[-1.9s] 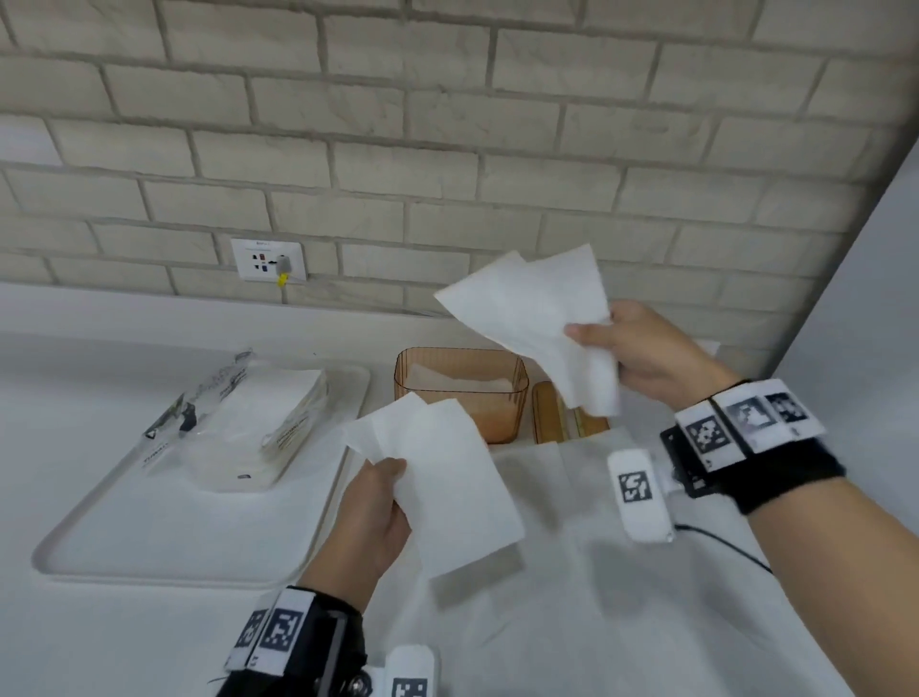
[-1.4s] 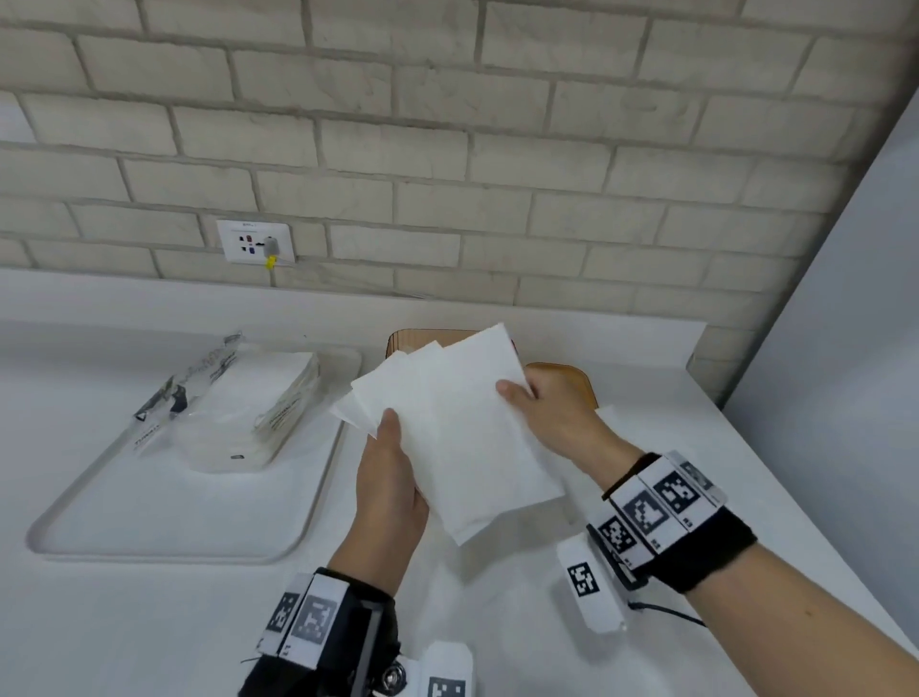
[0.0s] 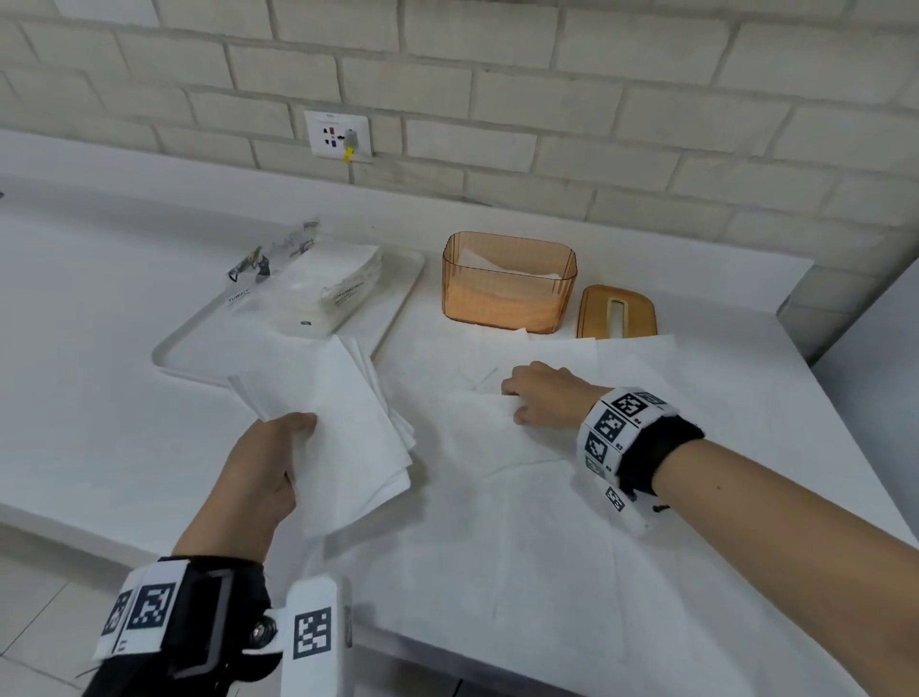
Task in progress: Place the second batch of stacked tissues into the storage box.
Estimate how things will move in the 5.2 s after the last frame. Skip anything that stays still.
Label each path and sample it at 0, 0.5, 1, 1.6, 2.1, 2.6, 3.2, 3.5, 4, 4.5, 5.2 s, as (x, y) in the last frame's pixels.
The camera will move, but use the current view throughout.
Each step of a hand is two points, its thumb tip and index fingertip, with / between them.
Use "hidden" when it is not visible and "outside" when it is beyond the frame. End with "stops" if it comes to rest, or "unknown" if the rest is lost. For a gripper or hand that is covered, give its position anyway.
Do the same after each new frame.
stack of white tissues: (342, 431) (376, 431) (358, 434) (445, 328) (434, 350) (455, 411) (367, 423) (362, 451) (345, 433) (325, 428) (307, 429)
white tissue sheet: (503, 410) (522, 374) (596, 372) (539, 336) (552, 346) hidden hidden hidden hidden hidden hidden
white tissue sheet: hidden hidden hidden hidden hidden hidden (544, 556) (544, 556) (579, 437) (488, 463) (481, 452)
left hand: (320, 416)/(327, 403) (357, 412)/(364, 399) (338, 413)/(349, 403) (440, 345)/(444, 326) (404, 341)/(413, 317) (400, 340)/(447, 344) (345, 402)/(355, 384) (339, 429)/(346, 413) (322, 409)/(332, 393) (302, 404)/(312, 385) (285, 406)/(300, 390)
right hand: (517, 410)/(513, 407) (552, 349)/(558, 361) (631, 334)/(622, 341) (571, 348)/(570, 340) (603, 336)/(595, 344) (488, 342)/(495, 348) (555, 506)/(596, 530) (551, 519)/(585, 525) (600, 404)/(609, 395) (496, 451)/(538, 460) (510, 464)/(516, 463)

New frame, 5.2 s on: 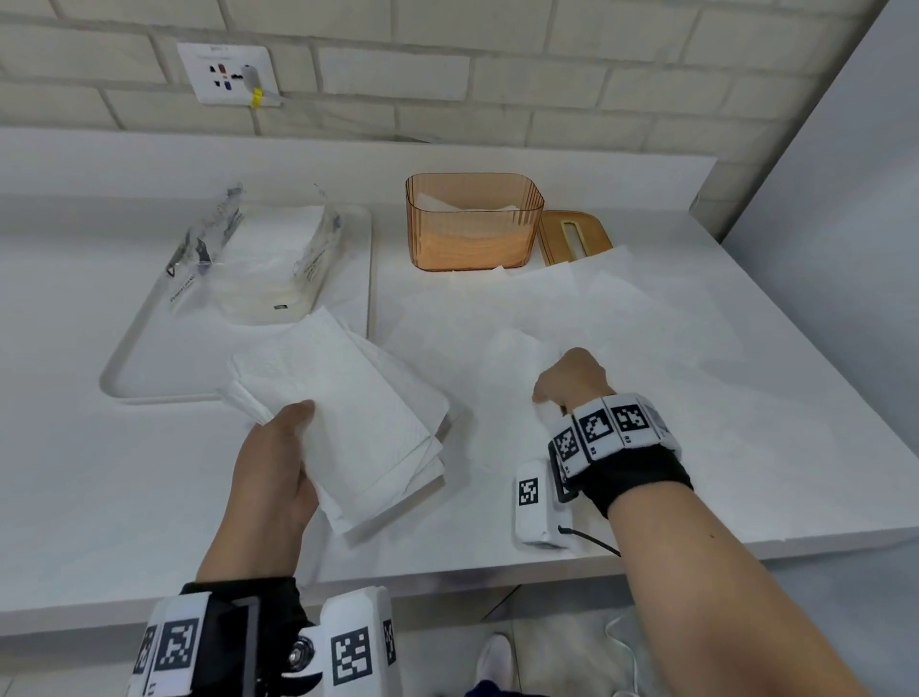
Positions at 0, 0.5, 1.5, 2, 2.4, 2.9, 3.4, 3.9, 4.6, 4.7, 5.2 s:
stack of white tissues: (349, 417) (317, 430) (339, 415) (430, 391) (485, 356) (477, 335) (489, 348) (471, 351) (432, 366) (433, 359) (510, 310)
white tissue sheet: (510, 391) (514, 293) (482, 328) (489, 211) hidden hidden hidden hidden hidden hidden hidden
white tissue sheet: hidden hidden hidden hidden hidden (659, 437) (654, 420) (586, 306) (569, 375) (599, 346) hidden
left hand: (322, 399)/(323, 379) (284, 414)/(287, 393) (302, 399)/(304, 377) (398, 371)/(404, 354) (462, 320)/(470, 308) (459, 310)/(462, 295) (466, 327)/(471, 311) (449, 333)/(440, 318) (407, 340)/(397, 322) (409, 334)/(402, 318) (446, 247)/(501, 247)
right hand: (541, 394)/(549, 391) (513, 282)/(512, 282) (490, 314)/(526, 293) (505, 201)/(490, 196) (493, 324)/(501, 293) (655, 412)/(712, 415) (658, 401)/(663, 398) (611, 299)/(611, 302) (591, 364)/(592, 359) (601, 331)/(599, 332) (520, 271)/(539, 249)

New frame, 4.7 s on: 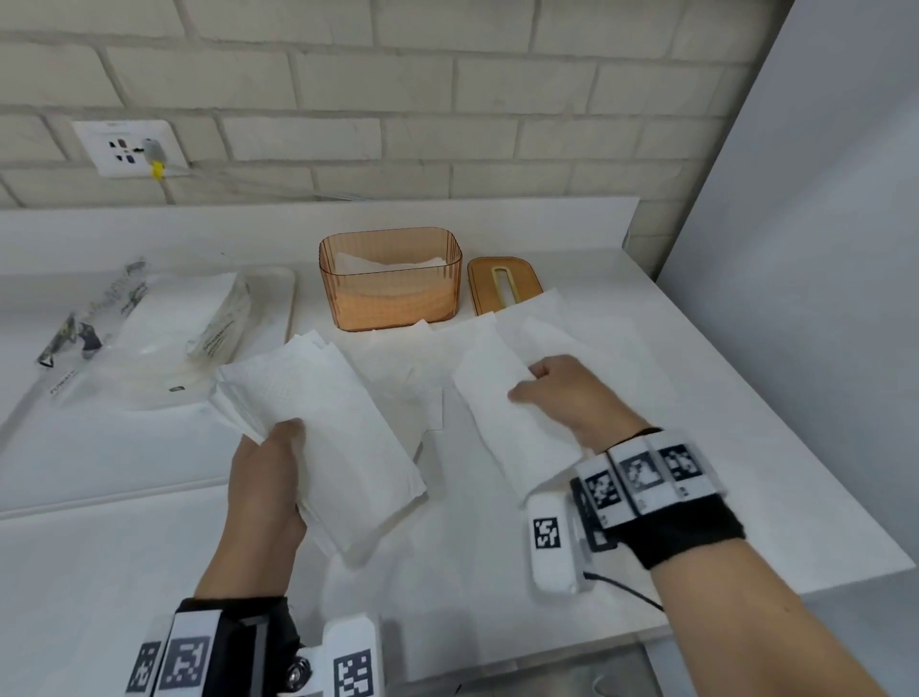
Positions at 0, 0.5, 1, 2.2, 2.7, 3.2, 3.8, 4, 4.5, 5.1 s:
stack of white tissues: (333, 438) (399, 386) (434, 373) (434, 331) (453, 319) (434, 327) (455, 314) (452, 322) (463, 359) (462, 301)
left hand: (301, 416)/(299, 395) (320, 327)/(386, 320) (380, 331)/(406, 339) (341, 314)/(408, 307) (448, 297)/(440, 290) (435, 317)/(428, 302) (408, 287)/(405, 279) (428, 310)/(409, 295) (433, 366)/(420, 348) (438, 298)/(428, 288)
right hand: (512, 394)/(512, 394) (407, 344)/(428, 319) (484, 293)/(480, 306) (467, 278)/(475, 292) (462, 333)/(471, 297) (457, 348)/(478, 304) (499, 309)/(483, 304) (487, 319)/(479, 298) (501, 345)/(505, 324) (494, 293)/(479, 300)

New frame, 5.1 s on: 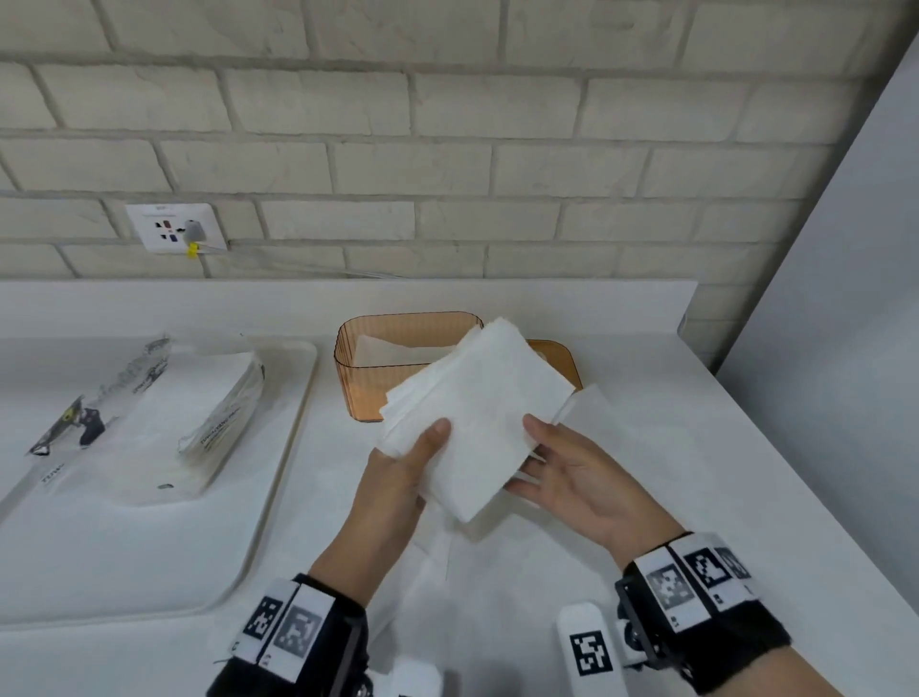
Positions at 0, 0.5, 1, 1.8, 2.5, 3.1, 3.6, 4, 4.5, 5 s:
stack of white tissues: (478, 417) (478, 423) (481, 404) (475, 420) (459, 416) (465, 432) (483, 419) (468, 432) (471, 437) (487, 412)
left hand: (448, 418)/(442, 397) (466, 421)/(460, 399) (485, 426)/(470, 393) (442, 423)/(434, 405) (383, 426)/(421, 425) (424, 406)/(461, 408) (453, 422)/(479, 401) (435, 417)/(443, 414) (446, 445)/(432, 428) (467, 402)/(477, 384)
right hand: (516, 415)/(501, 409) (502, 408)/(491, 376) (496, 427)/(491, 380) (524, 414)/(540, 373) (548, 354)/(554, 365) (510, 263)/(505, 266) (541, 384)/(533, 393) (531, 428)/(536, 380) (521, 427)/(520, 399) (485, 409)/(475, 356)

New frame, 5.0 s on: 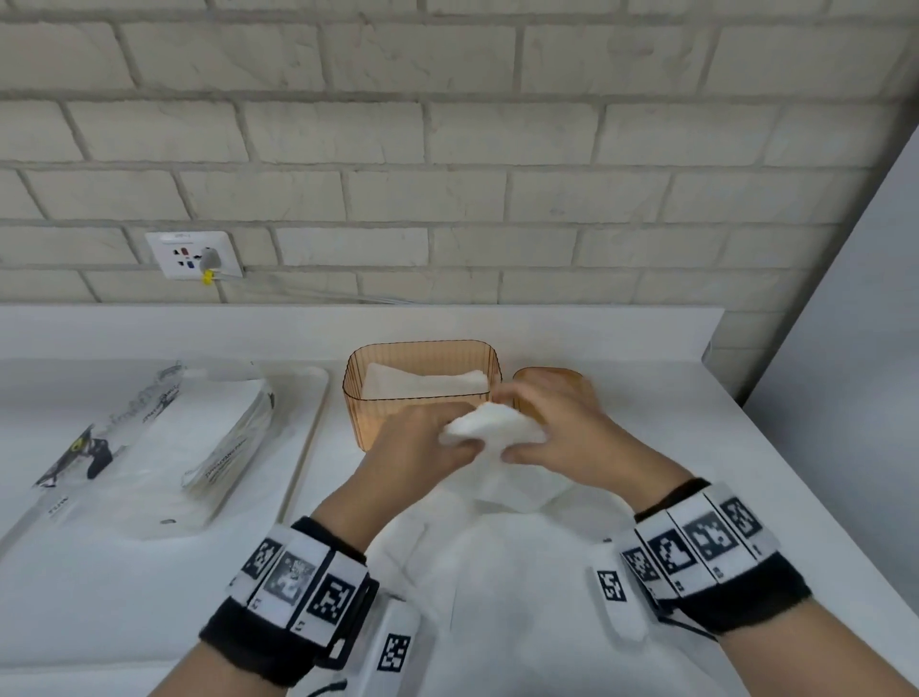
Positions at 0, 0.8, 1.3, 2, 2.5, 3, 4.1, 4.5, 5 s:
stack of white tissues: (498, 453) (500, 450) (498, 461) (522, 459) (505, 470) (507, 487) (507, 436) (509, 454) (485, 431)
left hand: (478, 442)/(488, 422) (508, 466)/(498, 413) (516, 481)/(519, 429) (517, 459)/(519, 444) (485, 486)/(470, 431) (490, 509)/(458, 469) (524, 459)/(503, 407) (527, 460)/(507, 417) (470, 395)/(457, 379)
right hand: (496, 450)/(487, 392) (499, 451)/(498, 398) (489, 468)/(481, 419) (513, 442)/(501, 408) (557, 449)/(546, 415) (547, 479)/(551, 448) (512, 455)/(505, 419) (510, 470)/(507, 430) (523, 465)/(509, 440)

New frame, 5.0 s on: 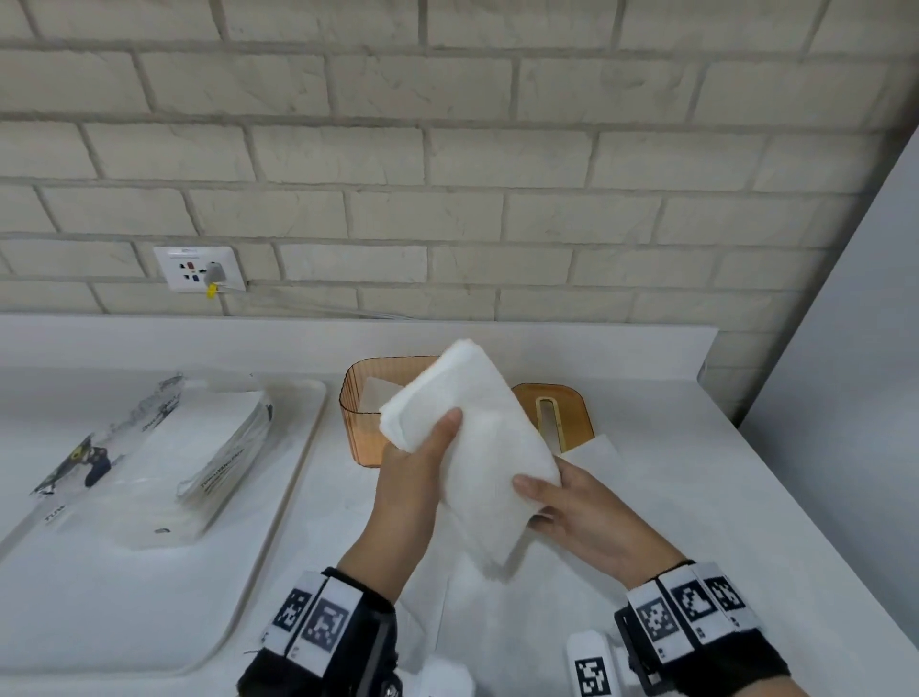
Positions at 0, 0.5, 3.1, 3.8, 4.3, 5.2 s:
stack of white tissues: (477, 446) (492, 485) hidden (414, 410) stops
white tissue sheet: hidden hidden (386, 593) (386, 593) (275, 565) (228, 627)
left hand: (462, 410)/(450, 394) (467, 510)/(451, 480) unknown
right hand: (513, 481)/(501, 455) (533, 477)/(539, 437) unknown

